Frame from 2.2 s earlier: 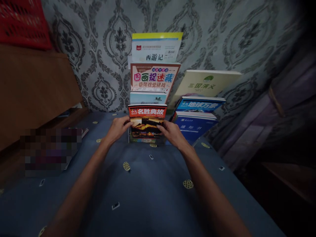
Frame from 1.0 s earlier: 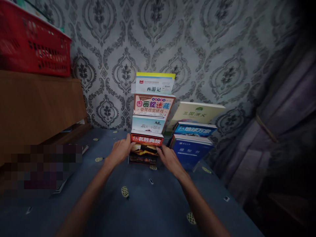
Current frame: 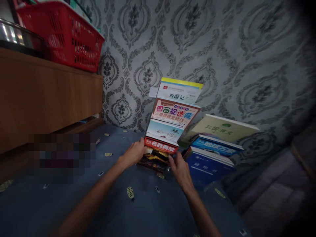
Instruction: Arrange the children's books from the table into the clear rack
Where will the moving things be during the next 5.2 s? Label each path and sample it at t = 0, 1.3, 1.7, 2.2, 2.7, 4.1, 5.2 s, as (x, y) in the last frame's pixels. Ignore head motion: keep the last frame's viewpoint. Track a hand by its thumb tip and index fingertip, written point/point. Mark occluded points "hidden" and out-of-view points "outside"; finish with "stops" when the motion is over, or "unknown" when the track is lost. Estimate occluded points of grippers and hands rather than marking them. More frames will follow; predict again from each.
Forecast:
left hand: (145, 147)/(144, 145) (136, 157)/(137, 151) (142, 154)/(142, 149) (141, 153)/(142, 150) (138, 148)/(140, 141) (146, 142)/(146, 142) (146, 143)/(146, 141)
right hand: (169, 155)/(169, 153) (164, 159)/(165, 158) (164, 159)/(165, 162) (164, 160)/(164, 160) (167, 156)/(174, 148) (169, 154)/(170, 145) (199, 162)/(200, 150)

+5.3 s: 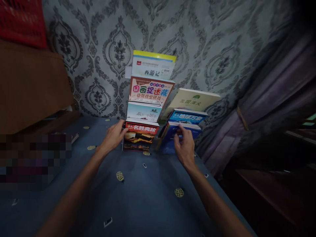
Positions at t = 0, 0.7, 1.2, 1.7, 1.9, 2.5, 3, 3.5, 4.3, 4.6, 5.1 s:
pale green book (三国演义): (191, 104) (191, 104) (191, 104) (191, 104) (191, 104) (191, 104) (191, 104) (186, 104) (182, 104) (181, 105) (190, 99)
left hand: (127, 128)/(128, 126) (123, 134)/(123, 127) (130, 117)/(132, 110) (131, 111)/(132, 108) (129, 96)/(129, 95) (133, 88)/(131, 86) (140, 79)/(133, 71) (139, 80)/(132, 73) stops
right hand: (176, 134)/(177, 124) (160, 141)/(160, 132) (152, 119)/(149, 114) (154, 114)/(150, 111) (162, 103)/(158, 98) (159, 84)/(154, 84) (160, 82)/(156, 86) (191, 99)/(192, 99) (192, 95)/(188, 95) (191, 95)/(187, 96) (202, 89)/(197, 87)

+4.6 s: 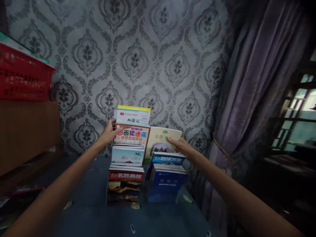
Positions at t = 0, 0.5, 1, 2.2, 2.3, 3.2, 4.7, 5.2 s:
pale green book (三国演义): (162, 144) (167, 139) (171, 125) (168, 134) (172, 129) (171, 135) (168, 145) (171, 145)
left hand: (123, 127)/(117, 121) (123, 127)/(117, 121) (123, 127)/(117, 121) (123, 128)/(117, 122) (123, 128)/(118, 122) (123, 128)/(118, 123) (118, 134)/(114, 127) (92, 179)/(91, 169)
right hand: (166, 138)/(165, 138) (172, 135)/(170, 132) (178, 118)/(176, 112) (176, 127)/(174, 124) (180, 123)/(178, 120) (178, 129)/(176, 127) (174, 141)/(173, 143) unknown

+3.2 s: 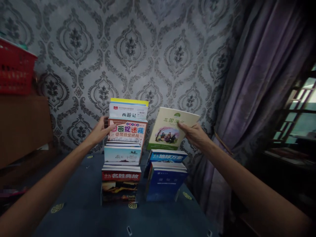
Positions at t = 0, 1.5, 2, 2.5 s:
pale green book (三国演义): (170, 130) (166, 141) stops
left hand: (116, 124)/(112, 118) (111, 131)/(106, 123) (82, 182)/(82, 170) (4, 232)/outside
right hand: (178, 124)/(175, 121) (173, 137)/(173, 139) unknown

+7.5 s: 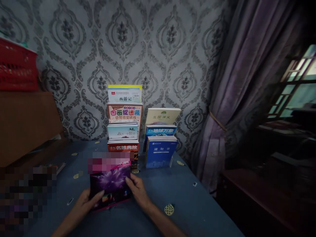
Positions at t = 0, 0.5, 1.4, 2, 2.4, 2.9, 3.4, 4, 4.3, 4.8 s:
magenta and purple children's book (奥秘探索): (110, 184) (111, 180) (110, 179) (104, 162) (99, 158) (91, 140) (107, 119) (122, 123) (123, 123) (124, 126)
left hand: (107, 192)/(107, 192) (107, 180)/(106, 178) (103, 178)/(106, 177) (100, 162)/(99, 160) (94, 157)/(95, 154) (90, 141)/(89, 136) (107, 122)/(104, 119) (124, 127)/(120, 127) (126, 127)/(120, 127) (124, 131)/(120, 133)
right hand: (125, 178)/(119, 180) (159, 137)/(156, 137) (155, 132)/(151, 133) (154, 135)/(150, 134) (138, 136)/(131, 133) (142, 139)/(133, 141) (143, 142)/(137, 145) (143, 143)/(140, 146) (145, 143)/(140, 146) (143, 145)/(140, 145)

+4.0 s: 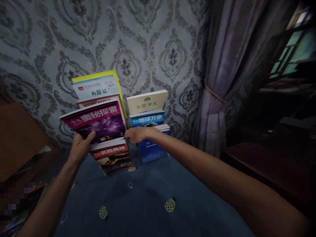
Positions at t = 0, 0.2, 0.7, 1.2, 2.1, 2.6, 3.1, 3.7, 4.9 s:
magenta and purple children's book (奥秘探索): (96, 124) (98, 124) (102, 127) (115, 121) (140, 109) (150, 120) stops
left hand: (98, 130)/(97, 130) (99, 130)/(97, 130) (102, 133)/(100, 135) unknown
right hand: (131, 140)/(129, 143) (133, 140)/(129, 144) (131, 142)/(129, 143) (132, 136)/(127, 142) (155, 121)/(149, 123) (161, 125)/(157, 127) (163, 121)/(158, 123) (164, 124)/(160, 125) (162, 119)/(161, 112)

